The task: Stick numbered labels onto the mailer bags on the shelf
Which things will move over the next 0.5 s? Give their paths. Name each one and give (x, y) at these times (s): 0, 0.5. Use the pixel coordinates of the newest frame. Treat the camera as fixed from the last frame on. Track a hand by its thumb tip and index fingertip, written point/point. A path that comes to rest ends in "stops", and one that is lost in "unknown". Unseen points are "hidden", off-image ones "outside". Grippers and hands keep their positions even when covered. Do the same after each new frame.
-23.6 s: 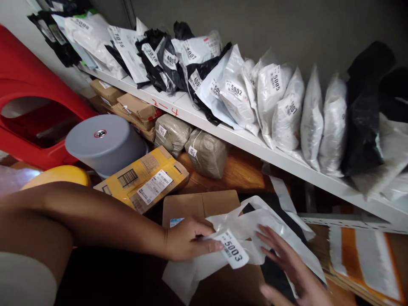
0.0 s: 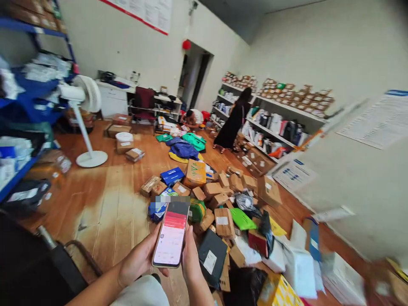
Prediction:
smartphone: (171, 233) (136, 166)
left hand: (161, 232)/(171, 218) (128, 177)/(137, 163)

